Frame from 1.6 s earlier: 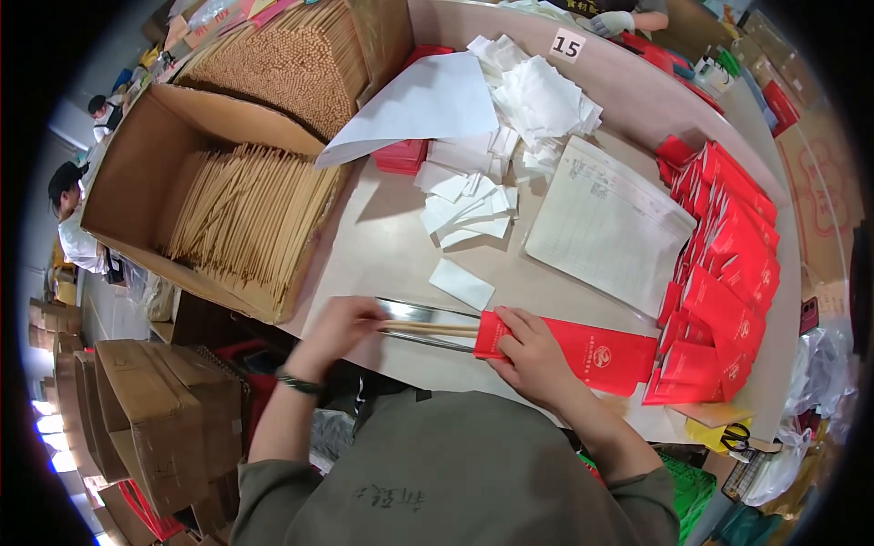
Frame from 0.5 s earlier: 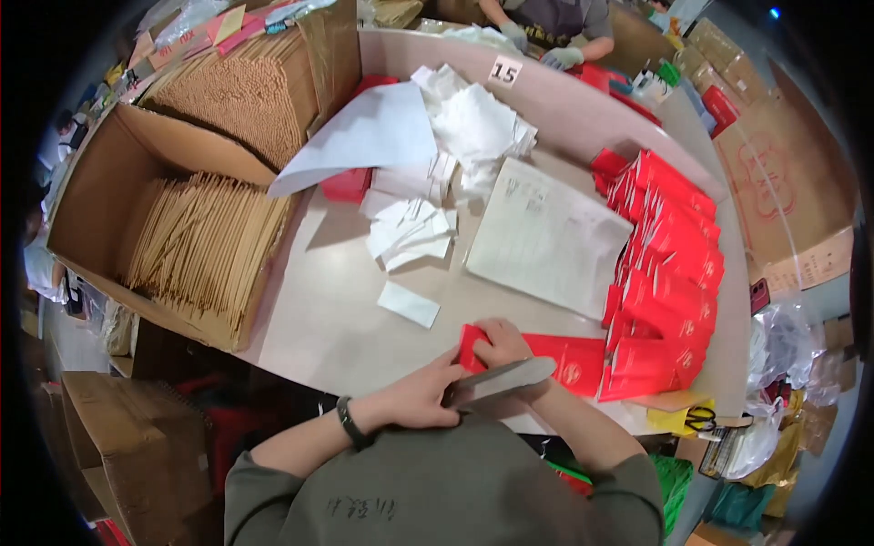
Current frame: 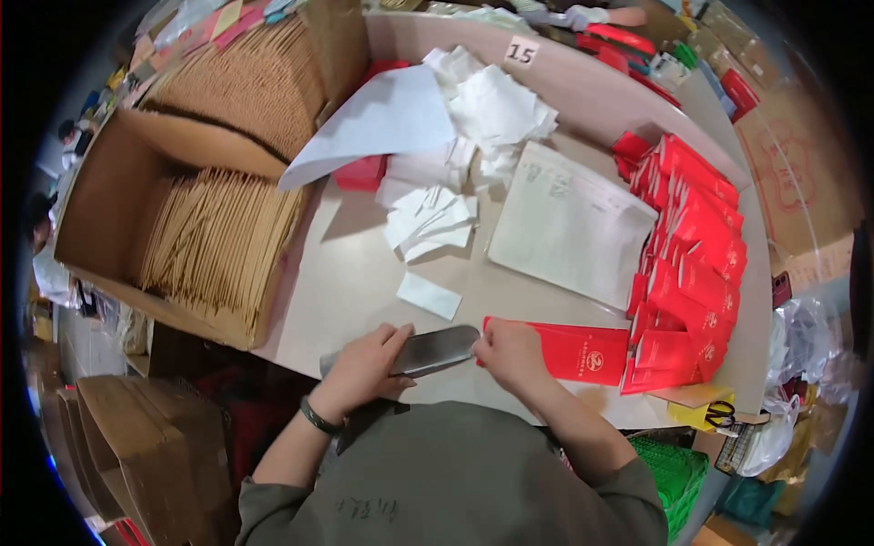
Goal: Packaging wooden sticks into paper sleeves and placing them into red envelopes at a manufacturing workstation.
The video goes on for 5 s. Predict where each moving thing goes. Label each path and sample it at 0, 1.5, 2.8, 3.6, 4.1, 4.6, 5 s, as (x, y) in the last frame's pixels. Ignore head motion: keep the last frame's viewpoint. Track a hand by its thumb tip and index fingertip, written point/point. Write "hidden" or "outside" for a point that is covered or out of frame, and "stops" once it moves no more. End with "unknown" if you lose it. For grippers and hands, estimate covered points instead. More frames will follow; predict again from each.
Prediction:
metal scoop guide: (407, 355) (405, 349) (421, 313) (412, 344) (402, 339) stops
red paper envelope: hidden hidden (558, 353) (556, 352) (548, 353) (540, 353) (523, 357)
pair of wooden chopsticks: hidden hidden hidden hidden hidden (380, 315) (431, 341)
left hand: (415, 379)/(416, 328) (342, 348)/(335, 347) (419, 365)/(410, 339) (436, 369)/(445, 320) (260, 286)/(259, 287) (316, 333)/(321, 327) (407, 336)/(406, 323)
right hand: (479, 344)/(493, 346) (481, 370)/(485, 347) (588, 324)/(598, 304) (462, 343)/(472, 344) (443, 212)/(454, 210) (452, 362)/(458, 344) (459, 371)/(470, 350)

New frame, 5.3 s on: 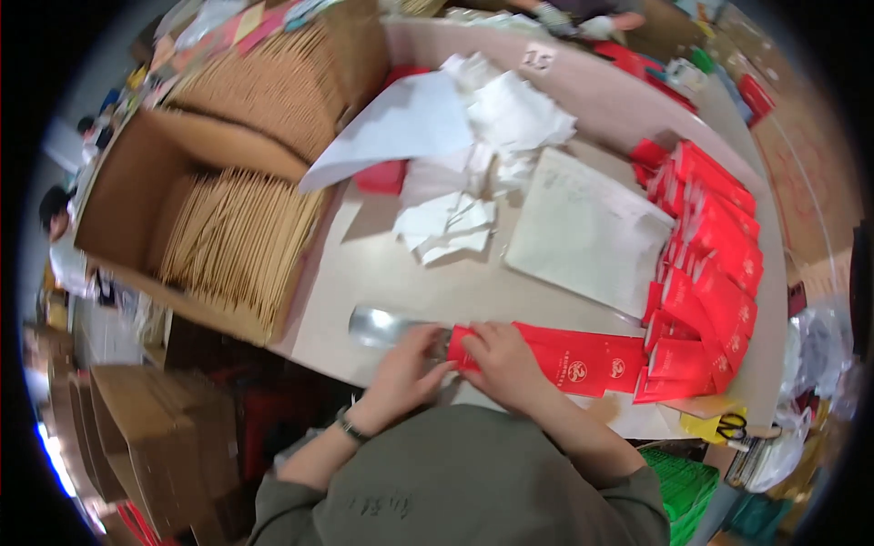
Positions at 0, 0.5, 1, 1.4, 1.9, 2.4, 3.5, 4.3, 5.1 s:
metal scoop guide: (402, 332) (402, 332) (435, 313) (469, 329) (427, 351) (418, 343) (418, 343) (501, 353) (421, 343)
red paper envelope: (530, 358) (539, 360) (711, 288) hidden hidden hidden hidden hidden hidden
red paper envelope: (621, 363) (621, 363) (621, 363) (572, 356) (558, 354) (551, 362) (539, 368) hidden hidden
red paper envelope: hidden hidden hidden hidden hidden hidden (594, 351) (574, 356) (543, 359)
left hand: (439, 362)/(433, 323) (452, 381)/(439, 321) (420, 357)/(407, 331) (455, 367)/(445, 341) (434, 384)/(445, 327) (263, 282)/(258, 282) (452, 371)/(451, 335) (462, 391)/(466, 356) (286, 289)/(277, 267)
right hand: (466, 368)/(468, 341) (456, 370)/(449, 338) (603, 298)/(617, 289) (498, 362)/(518, 348) (476, 354)/(484, 356) (443, 233)/(451, 230) (461, 373)/(465, 348) (499, 366)/(514, 349) (454, 286)/(460, 286)

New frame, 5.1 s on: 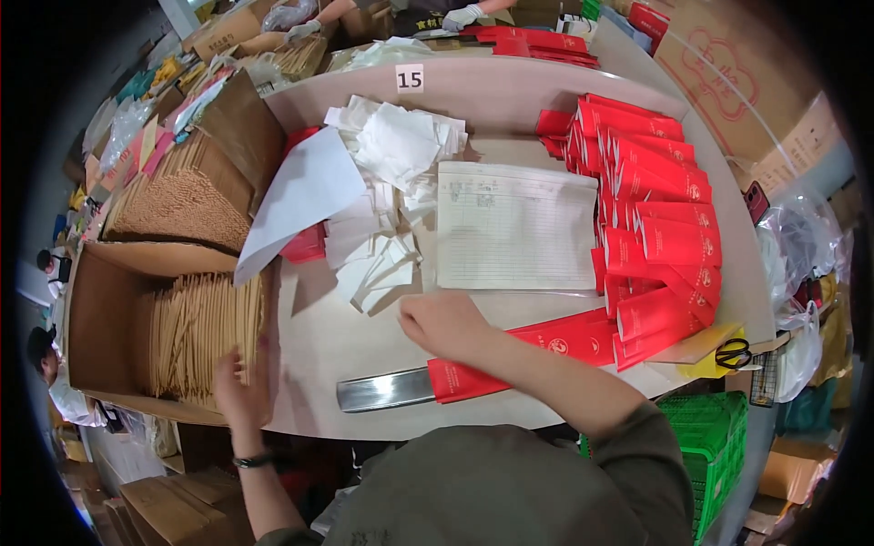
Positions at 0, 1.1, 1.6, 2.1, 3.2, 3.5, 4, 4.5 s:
metal scoop guide: (388, 390) (388, 390) (388, 390) (388, 390) (417, 381) (406, 387) (365, 388) (365, 388)
red paper envelope: hidden hidden hidden (563, 336) (542, 350) (529, 353) (483, 371) (483, 371)
pair of wooden chopsticks: hidden (313, 335) (379, 395) hidden hidden hidden hidden hidden
folded white paper napkin: hidden (380, 297) (403, 390) hidden hidden hidden hidden hidden
left hand: (259, 372)/(244, 354) (301, 390)/(302, 386) (336, 407)/(332, 406) (426, 402)/(412, 371) (421, 400)/(400, 362) (439, 405)/(431, 357) (282, 377)/(264, 362) (239, 364)/(237, 364)
right hand: (400, 324)/(407, 321) (409, 314)/(418, 312) (450, 399)/(451, 377) (439, 400)/(432, 377) (464, 368)/(479, 369) (472, 384)/(482, 371) (420, 297)/(414, 290) (408, 328)/(389, 311)

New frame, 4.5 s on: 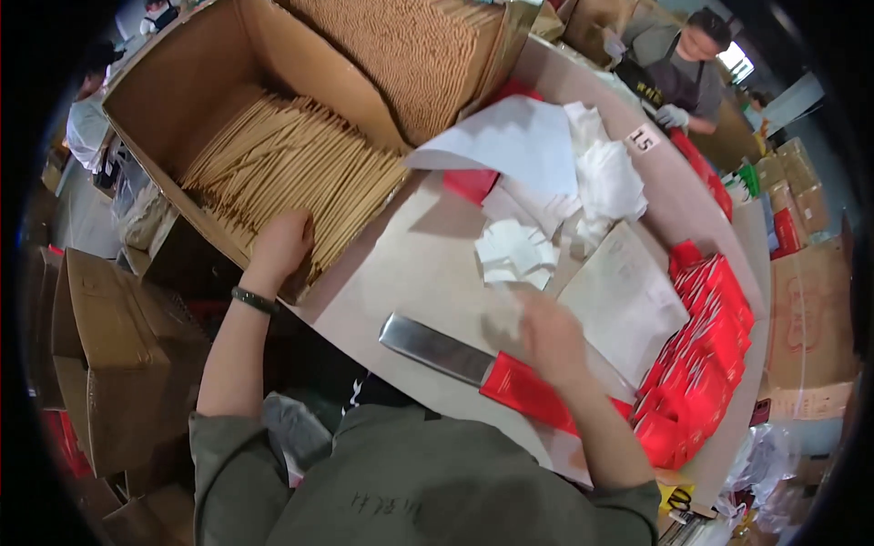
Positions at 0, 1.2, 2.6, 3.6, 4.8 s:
metal scoop guide: (437, 349) (437, 349) (437, 349) (437, 349) (488, 363)
red paper envelope: hidden (615, 419) (615, 419) (615, 419) (563, 404)
pair of wooden chopsticks: hidden (498, 375) (436, 346) hidden hidden
folded white paper napkin: (503, 299) (466, 359) (466, 359) hidden hidden
left hand: (309, 229)/(305, 227) (442, 355)/(441, 350) (376, 347)/(384, 341) (479, 380)/(483, 356) (454, 386)/(454, 349)
right hand: (518, 327)/(513, 302) (475, 396)/(494, 380) (481, 398)/(501, 376) (476, 398)/(491, 376) (516, 386)/(531, 392)

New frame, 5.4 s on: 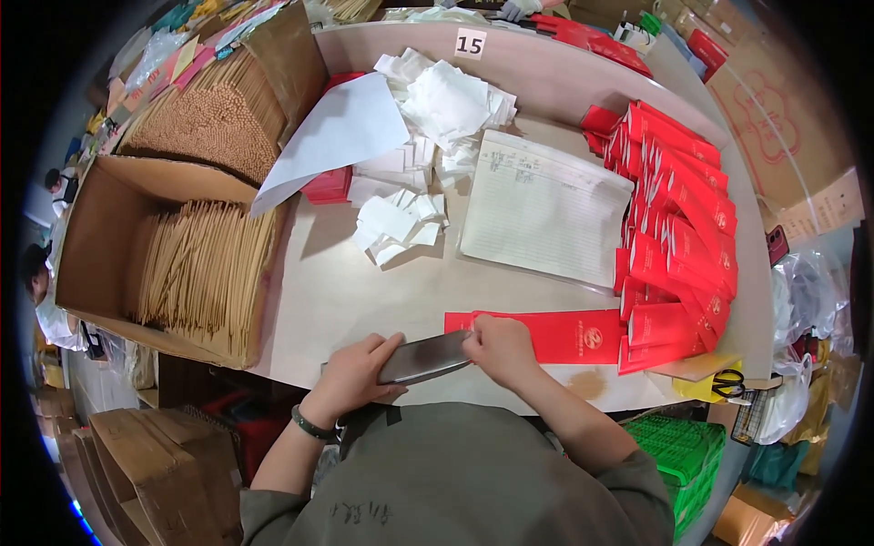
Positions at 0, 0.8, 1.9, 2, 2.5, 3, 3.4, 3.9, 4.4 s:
metal scoop guide: (410, 362) (348, 335) (348, 335) (348, 335) (370, 323) (376, 303) (386, 353) (358, 355) (358, 355)
red paper envelope: (538, 337) (513, 341) (491, 346) (491, 348) (685, 243) hidden hidden hidden hidden
red paper envelope: hidden hidden (579, 333) (579, 333) (579, 333) (543, 334) (540, 331) (516, 336) (516, 336)
left hand: (401, 384)/(398, 334) (241, 304)/(237, 298) (386, 336)/(374, 317) (414, 356)/(399, 323) (383, 374)/(377, 346) (413, 345)/(394, 323) (407, 379)/(403, 325) (250, 310)/(241, 312) (209, 293)/(211, 293)
right hand: (468, 340)/(477, 342) (415, 226)/(427, 223) (423, 366)/(429, 339) (423, 363)/(425, 337) (566, 269)/(580, 251) (468, 341)/(491, 339) (453, 338)/(464, 340) (405, 199)/(410, 197) (407, 207)/(413, 205)

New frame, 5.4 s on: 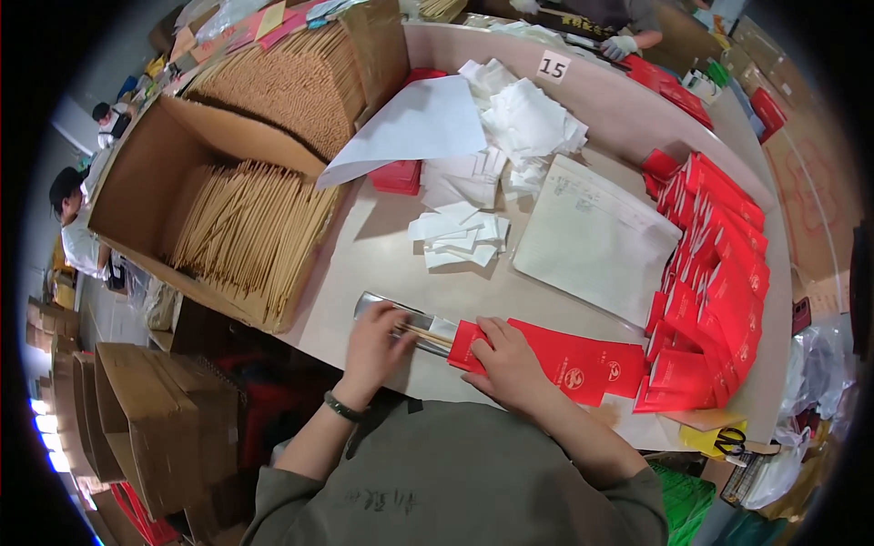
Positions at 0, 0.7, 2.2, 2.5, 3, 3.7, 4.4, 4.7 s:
metal scoop guide: (407, 324) (414, 281) (418, 336) (418, 336) (418, 336) (418, 336) (518, 366) (453, 324)
red paper envelope: (533, 362) (702, 328) hidden hidden hidden hidden hidden hidden
red paper envelope: (617, 367) (617, 367) (617, 367) (546, 359) (548, 365) (566, 369) hidden hidden
red paper envelope: hidden hidden hidden hidden hidden (622, 362) (581, 359) (580, 358)
left hand: (423, 341)/(422, 328) (401, 333)/(383, 319) (291, 279)/(288, 278) (260, 262)/(261, 257) (431, 347)/(433, 339) (465, 361)/(470, 336) (485, 398)/(496, 372) (442, 350)/(437, 313)
right hand: (467, 374)/(479, 349) (608, 290)/(624, 289) (470, 227)/(480, 229) (464, 313)/(469, 307) (476, 375)/(488, 353) (470, 376)/(475, 345) (521, 379)/(532, 350) (504, 348)/(521, 347)

